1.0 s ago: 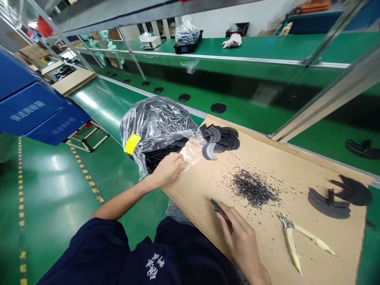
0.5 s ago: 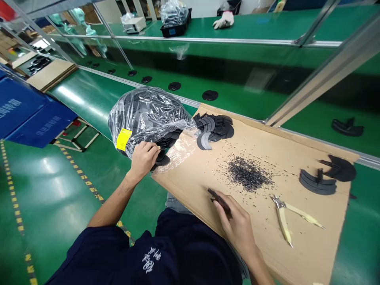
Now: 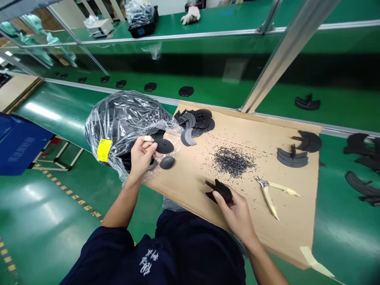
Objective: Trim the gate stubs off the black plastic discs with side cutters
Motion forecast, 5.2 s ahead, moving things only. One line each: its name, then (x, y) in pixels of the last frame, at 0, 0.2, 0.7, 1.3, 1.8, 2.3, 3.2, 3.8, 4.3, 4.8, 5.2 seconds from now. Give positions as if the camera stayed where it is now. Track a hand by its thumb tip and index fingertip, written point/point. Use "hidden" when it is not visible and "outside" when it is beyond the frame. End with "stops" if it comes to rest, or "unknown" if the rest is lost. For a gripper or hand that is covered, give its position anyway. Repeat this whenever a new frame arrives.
black curved plastic piece with stem: (220, 192) (220, 188) (224, 198) (223, 194) (223, 195) (224, 194) (221, 202) (219, 203) (220, 210) (215, 217) (223, 199)
black oval plastic disc: (162, 146) (186, 158) (210, 195) (213, 190) (214, 191) (215, 191) (215, 200) (214, 201) (212, 210) (211, 221) (217, 197)
left hand: (159, 142)/(153, 142) (182, 159)/(179, 153) (212, 181)/(207, 190) (213, 188)/(219, 177) (213, 189)/(223, 177) (215, 189)/(219, 174) (219, 203)/(228, 192) (217, 205)/(227, 194) (208, 201)/(223, 202) (217, 213)/(215, 213) (220, 203)/(229, 197)
right hand: (213, 188)/(211, 183) (217, 185)/(212, 175) (222, 189)/(211, 190) (216, 190)/(215, 191) (216, 190)/(217, 193) (217, 190)/(217, 191) (219, 201)/(215, 197) (218, 203)/(213, 196) (216, 210)/(213, 206) (218, 216)/(216, 214) (226, 202)/(225, 200)

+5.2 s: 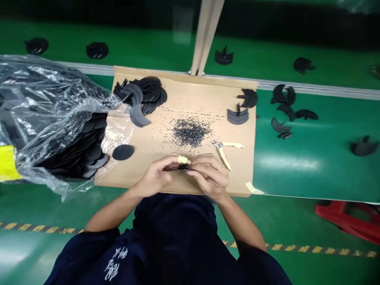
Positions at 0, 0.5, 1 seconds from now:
black curved plastic piece with stem: (183, 167) (174, 159) (176, 160)
black oval plastic disc: (177, 168) (171, 160) (173, 161)
side cutters with pale yellow handles: (224, 149) (223, 145) (199, 161)
left hand: (178, 173)/(189, 163) (178, 161)/(179, 153) (182, 164)/(183, 156)
right hand: (186, 169)/(185, 168) (222, 154)/(225, 137) (196, 172)/(193, 149)

